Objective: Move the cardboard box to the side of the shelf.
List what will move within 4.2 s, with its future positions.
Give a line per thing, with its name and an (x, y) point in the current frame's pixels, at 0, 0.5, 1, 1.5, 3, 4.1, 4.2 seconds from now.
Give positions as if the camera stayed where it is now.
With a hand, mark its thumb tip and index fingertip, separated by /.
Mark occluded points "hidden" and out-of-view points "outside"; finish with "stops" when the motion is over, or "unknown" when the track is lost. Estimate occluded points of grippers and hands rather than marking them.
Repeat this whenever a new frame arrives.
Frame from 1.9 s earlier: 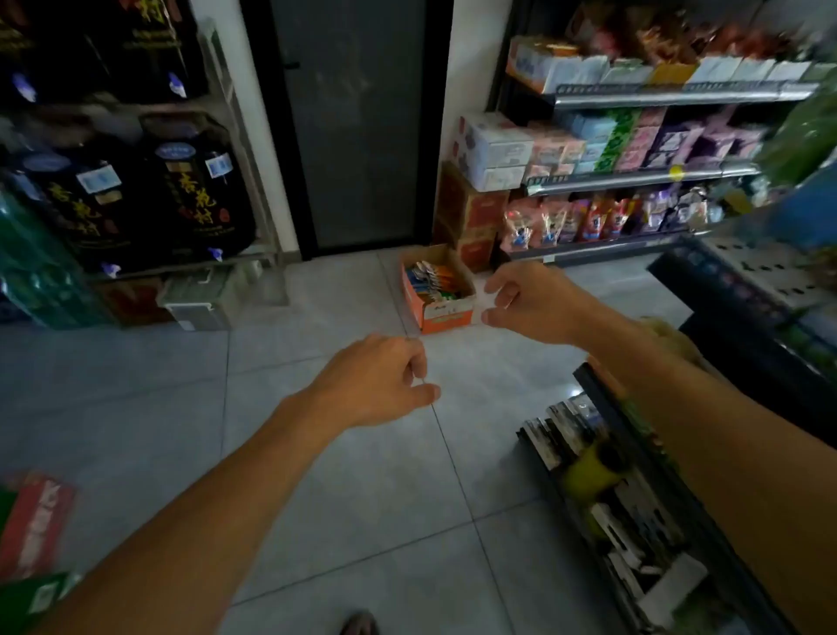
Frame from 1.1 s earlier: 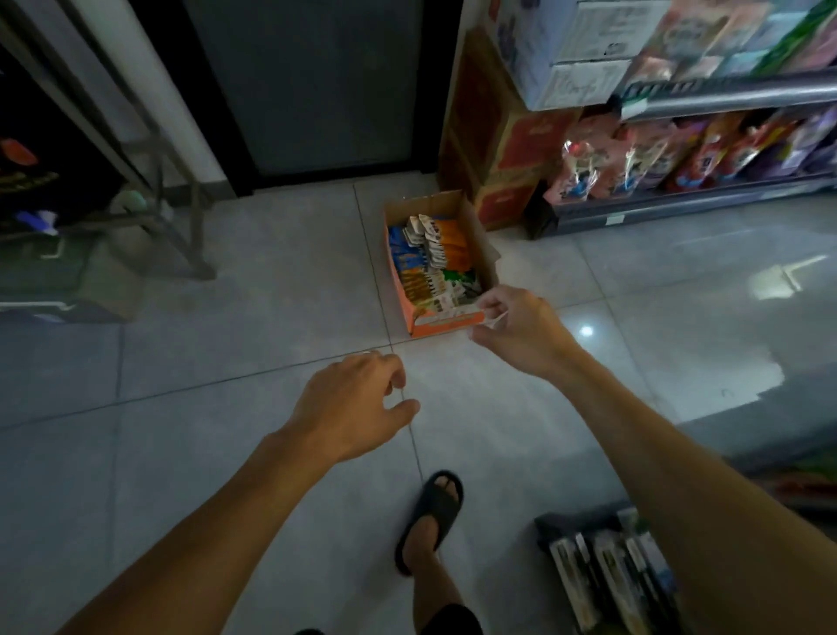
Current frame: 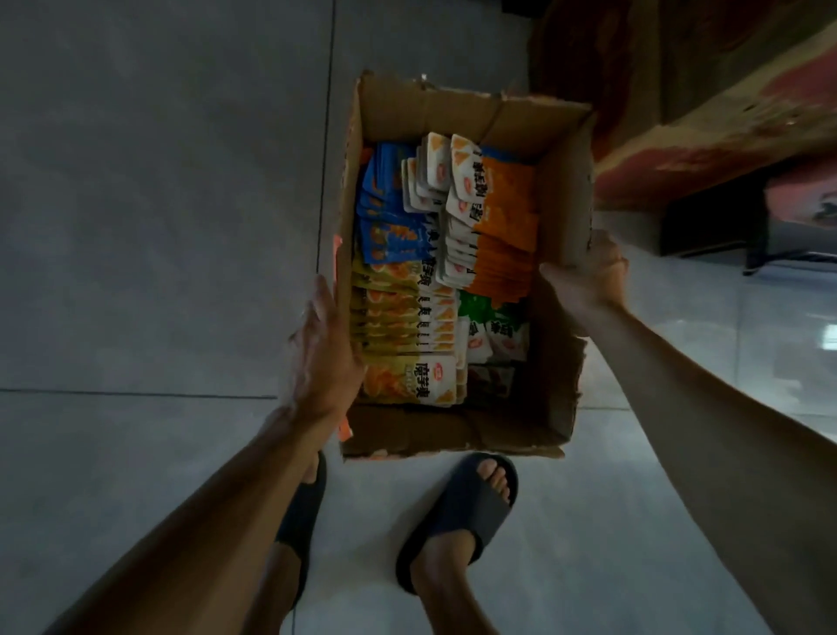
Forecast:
open cardboard box of snacks: (460, 268) (458, 290) (540, 457) outside outside outside outside
left hand: (359, 328)/(332, 286) (347, 339)/(350, 333) (417, 470)/(438, 493) outside outside outside outside
right hand: (546, 260)/(577, 240) (569, 275)/(580, 269) (701, 491)/(696, 495) outside outside outside outside

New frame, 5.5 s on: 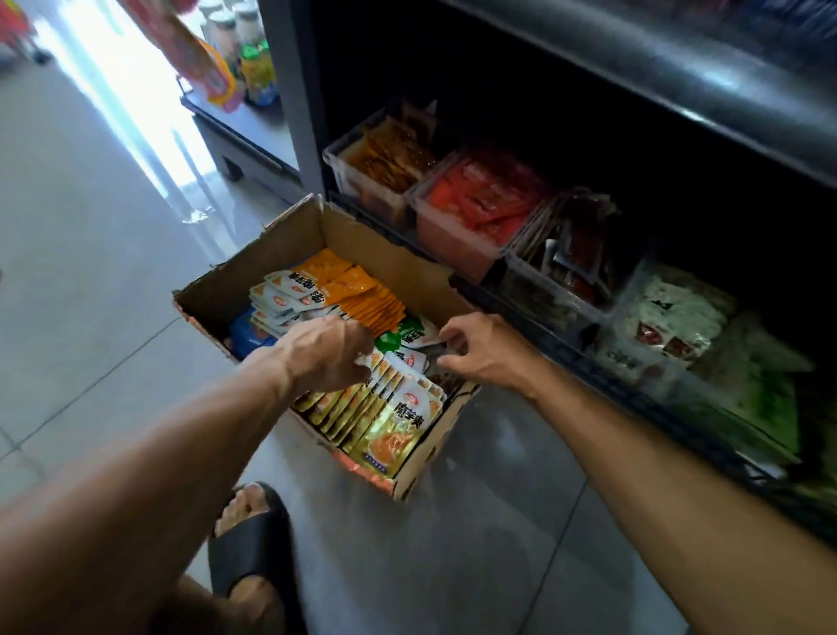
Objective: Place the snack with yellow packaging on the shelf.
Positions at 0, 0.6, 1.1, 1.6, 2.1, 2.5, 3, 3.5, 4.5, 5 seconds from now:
bunch of yellow snack packets: (396, 426) (396, 426) (391, 433) (428, 384) (530, 336) outside hidden hidden hidden hidden
bunch of yellow snack packets: hidden (355, 405) (356, 404) (378, 398) (431, 353) (754, 436) outside hidden hidden outside
left hand: (373, 360)/(372, 349) (355, 385)/(375, 347) (372, 363)/(389, 359) (396, 349)/(395, 353) (424, 284)/(425, 293) (751, 313)/(782, 326) outside unknown
right hand: (433, 359)/(438, 338) (401, 395)/(407, 362) (404, 402)/(405, 392) (445, 349)/(440, 353) (584, 288)/(573, 294) outside unknown

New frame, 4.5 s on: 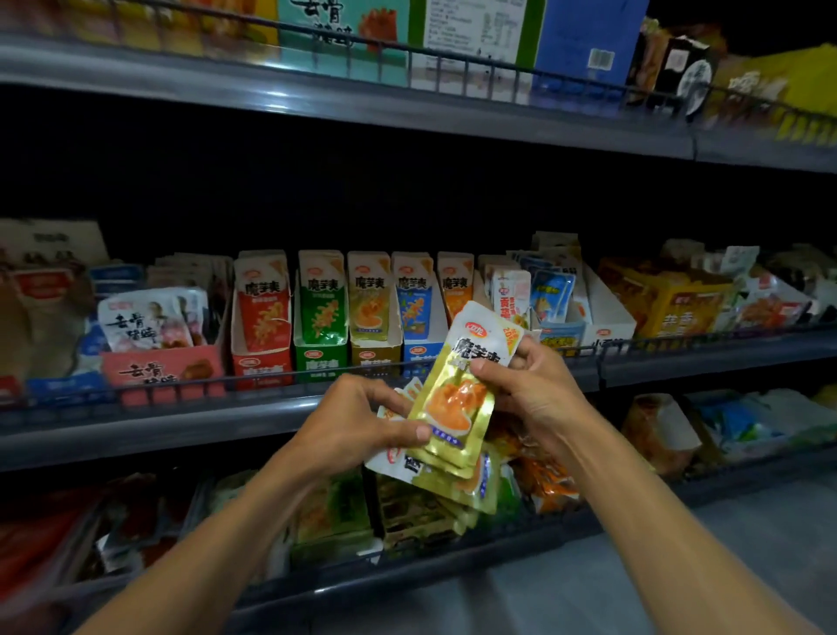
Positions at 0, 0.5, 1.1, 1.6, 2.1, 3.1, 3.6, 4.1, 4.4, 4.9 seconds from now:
bunch of yellow snack packets: (464, 389) (410, 275) (375, 305) (370, 303) (369, 301) (369, 301) (369, 301) (369, 301) hidden hidden
bunch of yellow snack packets: (445, 474) (349, 411) (349, 412) (348, 411) (360, 391) (448, 390) (404, 379) (406, 282) (378, 278) (365, 307)
left hand: (437, 432)/(421, 426) (351, 379)/(364, 309) (347, 387)/(362, 346) (348, 387)/(362, 348) (353, 368)/(349, 350) (434, 428)/(436, 398) (402, 414)/(393, 401) (359, 322)/(349, 313) (362, 347)/(363, 332) (352, 345)/(362, 337)
right hand: (468, 366)/(474, 344) (415, 265)/(423, 249) (367, 295)/(379, 284) (371, 296)/(386, 257) (382, 319)/(391, 299) (450, 343)/(462, 330) (419, 338)/(448, 299) (417, 272)/(439, 239) (385, 268)/(401, 247) (374, 307)/(376, 266)

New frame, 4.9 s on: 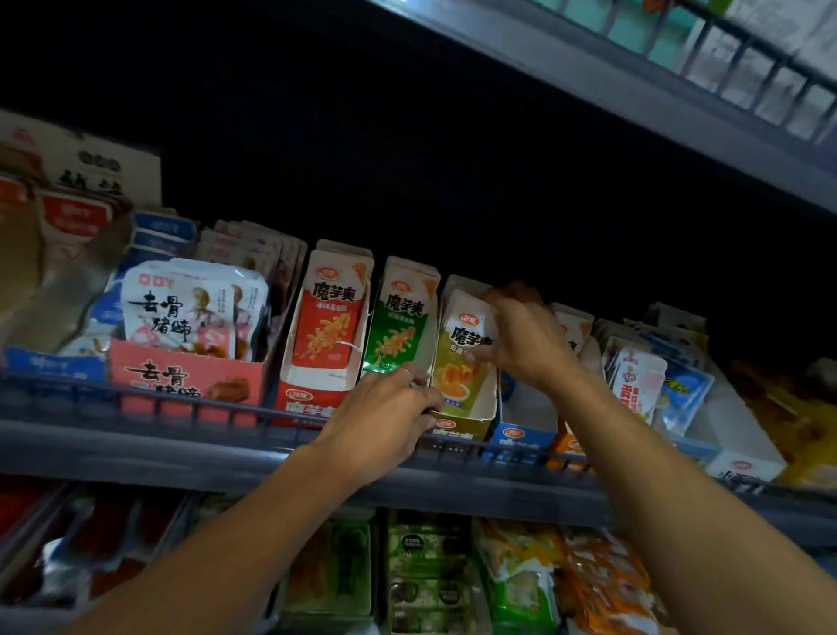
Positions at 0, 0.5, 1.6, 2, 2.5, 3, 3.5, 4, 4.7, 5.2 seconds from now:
left hand: (436, 406)/(447, 395) (441, 416)/(455, 371) outside outside outside outside outside outside outside outside
right hand: (464, 353)/(478, 300) (461, 343)/(480, 280) outside outside outside outside outside outside outside (166, 564)/(109, 590)

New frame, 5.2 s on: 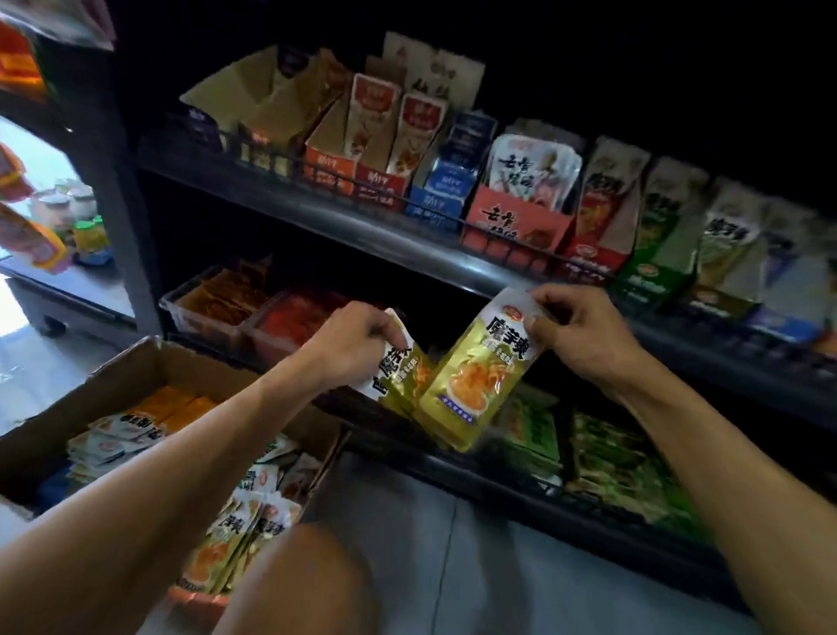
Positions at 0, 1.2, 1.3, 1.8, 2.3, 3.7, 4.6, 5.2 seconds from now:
bunch of yellow snack packets: (481, 371) outside outside (751, 241) (721, 249) outside hidden hidden
bunch of yellow snack packets: (399, 371) (754, 326) (714, 317) (674, 332) (672, 336) outside (786, 241) (728, 251)
left hand: (362, 343)/(402, 350) (713, 294)/(733, 292) (684, 283)/(723, 269) (670, 306)/(717, 278) (669, 306)/(716, 279) (831, 335)/outside (713, 297)/(721, 269) (705, 294)/(719, 274)
right hand: (525, 321)/(512, 316) outside outside (747, 244)/(764, 211) (725, 251)/(760, 196) outside (797, 231)/(824, 217) (737, 238)/(774, 198)

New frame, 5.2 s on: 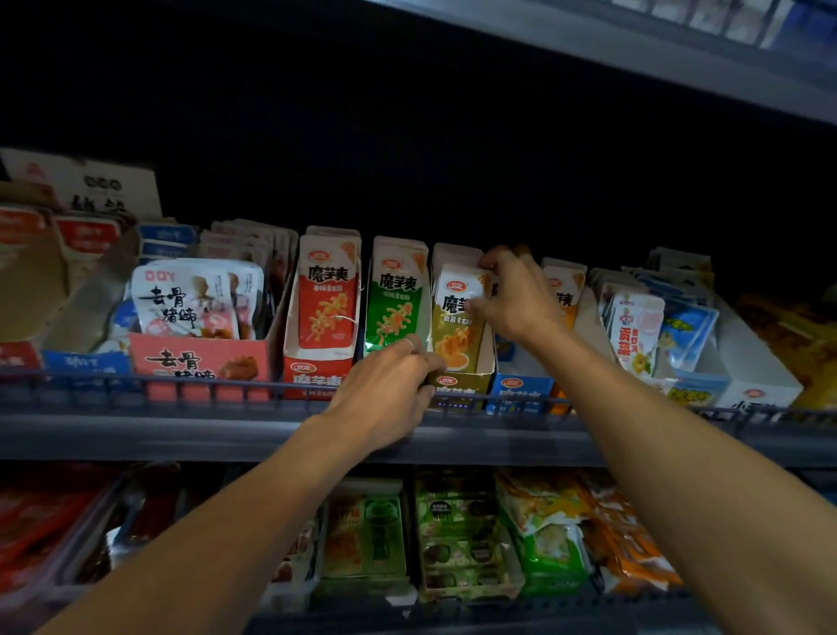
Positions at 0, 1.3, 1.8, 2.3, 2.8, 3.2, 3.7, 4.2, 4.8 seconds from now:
bunch of yellow snack packets: hidden hidden outside outside outside outside outside (236, 572) outside
left hand: (437, 381)/(449, 351) outside outside outside outside outside outside (74, 586)/(112, 597) (300, 612)/(311, 631)
right hand: (463, 303)/(481, 258) outside outside outside outside outside (75, 576)/(36, 576) (328, 489)/(329, 457) (429, 569)/(411, 530)

